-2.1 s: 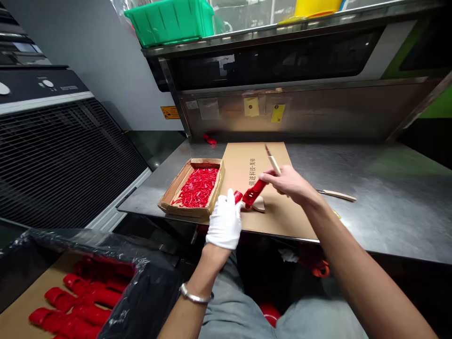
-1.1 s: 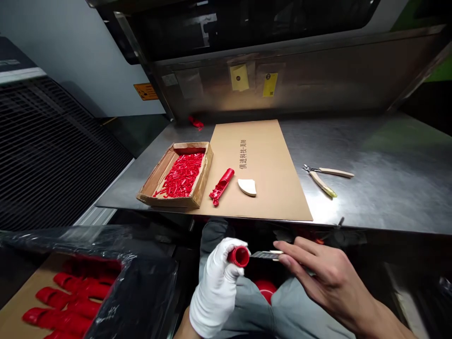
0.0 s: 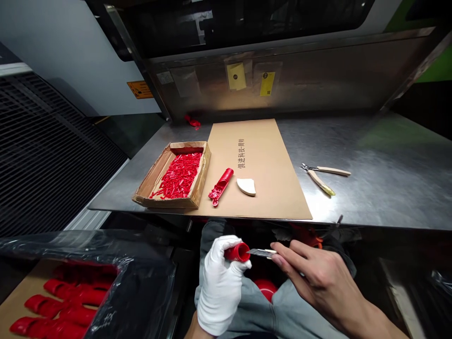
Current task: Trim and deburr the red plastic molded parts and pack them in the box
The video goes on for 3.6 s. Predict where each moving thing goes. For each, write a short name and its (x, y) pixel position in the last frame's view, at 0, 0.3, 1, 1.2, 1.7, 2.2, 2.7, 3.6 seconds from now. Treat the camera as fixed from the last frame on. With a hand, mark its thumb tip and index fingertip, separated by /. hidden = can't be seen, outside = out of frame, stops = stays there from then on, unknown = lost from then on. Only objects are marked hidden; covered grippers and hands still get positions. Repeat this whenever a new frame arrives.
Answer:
red plastic molded part: (238, 252) (238, 253) (243, 260) (236, 253) (235, 253) (234, 251) (234, 249) (236, 258)
silver utility knife: (272, 254) (283, 247) (277, 235) (274, 245) (271, 251) (270, 250) (267, 249) (261, 215)
left hand: (243, 255)/(239, 243) (248, 255)/(239, 246) (251, 265)/(247, 253) (246, 257)/(237, 247) (246, 256)/(237, 248) (247, 254)/(236, 245) (243, 250)/(236, 236) (248, 258)/(245, 251)
right hand: (280, 260)/(270, 246) (273, 254)/(280, 266) (271, 243)/(268, 252) (282, 253)/(276, 244) (278, 258)/(274, 243) (277, 256)/(273, 244) (274, 258)/(268, 245) (260, 220)/(263, 228)

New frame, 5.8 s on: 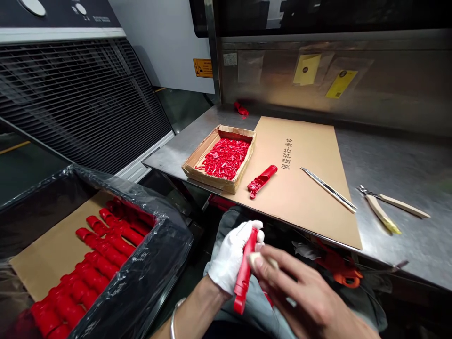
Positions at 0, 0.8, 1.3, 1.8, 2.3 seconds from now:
white wedge-shaped sponge: (263, 265) (263, 267) (262, 253) (266, 262) (273, 280)
right hand: (272, 288)/(252, 261) (269, 290)/(254, 265) (268, 291)/(251, 268) (268, 293)/(250, 271) (280, 297)/(263, 273)

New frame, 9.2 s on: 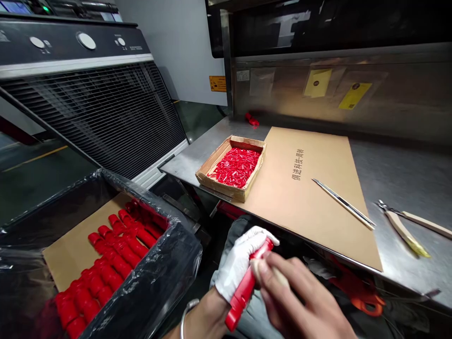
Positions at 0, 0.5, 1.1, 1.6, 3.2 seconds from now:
white wedge-shaped sponge: (268, 275) (266, 278) (265, 288) (264, 283) (262, 289)
left hand: (269, 235)/(273, 247) (267, 237)/(273, 244) (270, 238)/(276, 237) (272, 242)/(274, 239) (270, 263)/(279, 242)
right hand: (270, 299)/(256, 276) (268, 300)/(255, 276) (266, 300)/(253, 283) (264, 299)/(251, 279) (261, 293)/(251, 273)

